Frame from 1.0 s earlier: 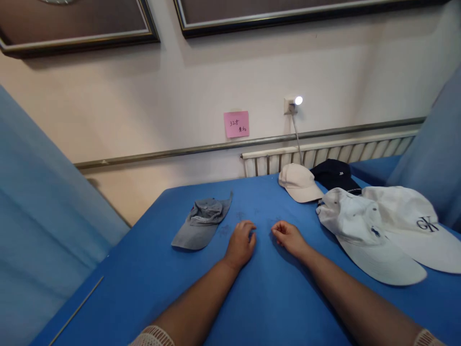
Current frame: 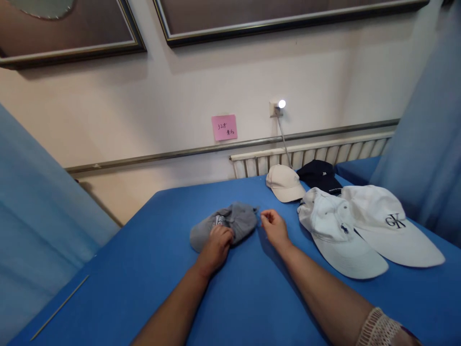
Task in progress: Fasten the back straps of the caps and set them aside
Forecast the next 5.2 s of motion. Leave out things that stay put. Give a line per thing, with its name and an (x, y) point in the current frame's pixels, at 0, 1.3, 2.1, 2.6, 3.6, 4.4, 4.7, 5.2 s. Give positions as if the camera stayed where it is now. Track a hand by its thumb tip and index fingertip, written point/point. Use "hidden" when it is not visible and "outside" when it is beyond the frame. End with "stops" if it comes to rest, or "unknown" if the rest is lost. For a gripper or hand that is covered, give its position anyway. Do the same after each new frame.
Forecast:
gray baseball cap with white lettering: (223, 225) (228, 217) (233, 221) (230, 224) stops
left hand: (227, 238)/(232, 242) (225, 233)/(231, 234) (245, 253)/(245, 254) (240, 245)/(239, 245) (242, 242)/(240, 248) (241, 242)/(240, 244) stops
right hand: (262, 216)/(262, 216) (260, 222)/(264, 230) (263, 221)/(263, 218) (251, 243)/(249, 238) (245, 248)/(249, 246) (251, 250)/(246, 247) (249, 253)/(246, 246) (249, 252)/(243, 244)

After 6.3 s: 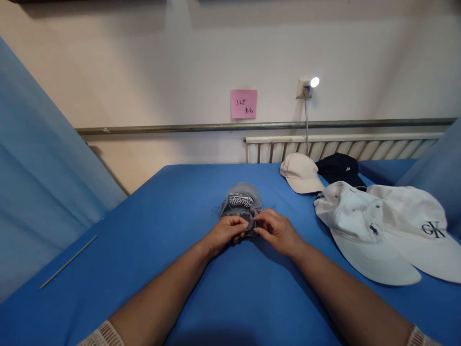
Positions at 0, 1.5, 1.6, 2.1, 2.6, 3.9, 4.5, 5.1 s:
left hand: (251, 225)/(246, 232) (250, 229)/(248, 235) (251, 228)/(250, 231) (252, 229)/(249, 230) (252, 228)/(248, 227) (252, 230)/(248, 225) (253, 230)/(249, 224) (256, 236)/(254, 232)

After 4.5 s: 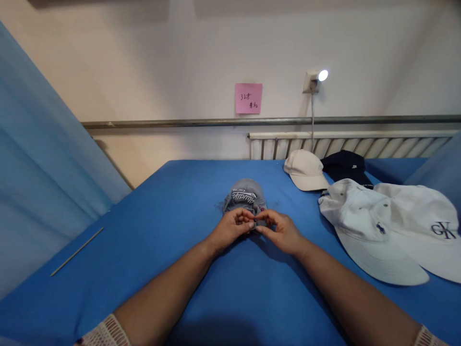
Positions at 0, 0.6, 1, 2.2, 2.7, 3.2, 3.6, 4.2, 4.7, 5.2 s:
left hand: (257, 225)/(253, 220) (259, 231)/(257, 227) (258, 231)/(260, 224) (254, 221)/(254, 218) (253, 220)/(251, 225) (252, 227)/(247, 230) (255, 224)/(249, 229) (255, 224)/(249, 227) stops
right hand: (258, 228)/(255, 220) (262, 222)/(264, 220) (264, 220)/(266, 220) (256, 225)/(256, 220) (256, 226)/(253, 219) (255, 231)/(250, 224) (256, 231)/(250, 224) (256, 231)/(252, 223) (256, 232)/(254, 225) (256, 230)/(256, 223)

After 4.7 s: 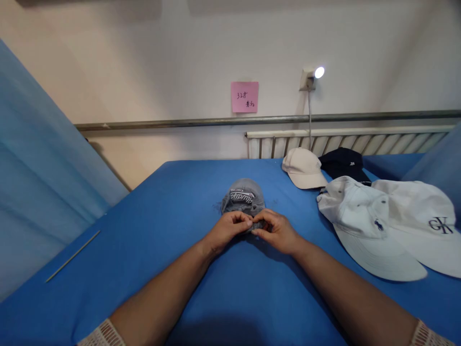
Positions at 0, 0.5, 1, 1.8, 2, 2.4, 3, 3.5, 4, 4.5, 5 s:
left hand: (254, 224)/(249, 227) (253, 225)/(249, 225) (254, 225)/(253, 217) (254, 227)/(256, 217) (256, 226)/(254, 221) (259, 234)/(261, 219) (256, 228)/(259, 223) (256, 226)/(257, 218) (256, 228)/(258, 219) (255, 227)/(254, 224) (243, 213)/(243, 213)
right hand: (254, 232)/(253, 225) (255, 230)/(254, 223) (257, 228)/(258, 217) (259, 220)/(262, 223) (260, 222)/(263, 225) (260, 222)/(263, 225) (261, 219)/(264, 223) (262, 220)/(265, 223) (263, 219)/(259, 207) (259, 227)/(257, 220) (263, 220)/(267, 228)

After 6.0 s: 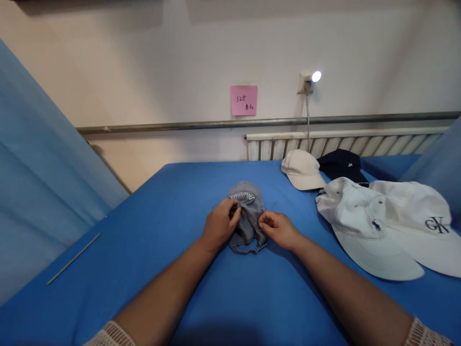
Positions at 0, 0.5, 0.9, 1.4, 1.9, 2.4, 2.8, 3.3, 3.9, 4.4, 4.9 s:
gray baseball cap with white lettering: (246, 214) (249, 241) (250, 247) (246, 247) (251, 245) (248, 258) (241, 269) (241, 267) (244, 255) (245, 254) (245, 261)
left hand: (240, 211)/(240, 206) (240, 220)/(246, 211) (242, 221)/(249, 213) (235, 213)/(241, 207) (230, 213)/(238, 208) (230, 214)/(237, 210) (237, 221)/(246, 217) (230, 228)/(240, 220) (222, 208)/(225, 206) (232, 224)/(230, 226) (225, 214)/(223, 219)
right hand: (260, 224)/(260, 227) (271, 209)/(268, 201) (259, 228)/(254, 219) (259, 236)/(264, 240) (261, 221)/(266, 215) (257, 236)/(263, 240) (257, 228)/(257, 227) (263, 225)/(263, 225) (265, 222)/(266, 222) (266, 218)/(268, 219) (265, 218)/(267, 220)

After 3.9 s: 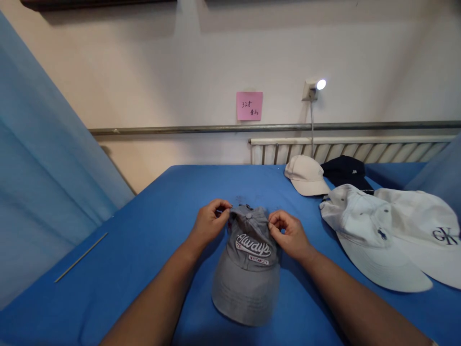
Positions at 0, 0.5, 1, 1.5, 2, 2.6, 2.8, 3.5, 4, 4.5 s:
gray baseball cap with white lettering: (249, 259) (249, 258) (250, 265) (249, 270) (249, 266) (250, 264) (249, 262) (256, 242) (272, 216) (290, 207)
left hand: (227, 211)/(230, 209) (238, 227)/(236, 229) (231, 217)/(229, 222) (238, 239)/(243, 236) (230, 209)/(229, 213) (244, 229)/(246, 226) (241, 222)/(242, 218) (251, 199)/(251, 195) (272, 177)/(269, 174) (279, 173)/(275, 171)
right hand: (270, 226)/(271, 227) (271, 222)/(272, 223) (270, 222)/(272, 224) (264, 234)/(265, 234) (265, 228)/(267, 229) (264, 226)/(264, 227) (264, 222)/(265, 224) (280, 211)/(281, 210) (291, 232)/(292, 222) (315, 219)/(318, 216)

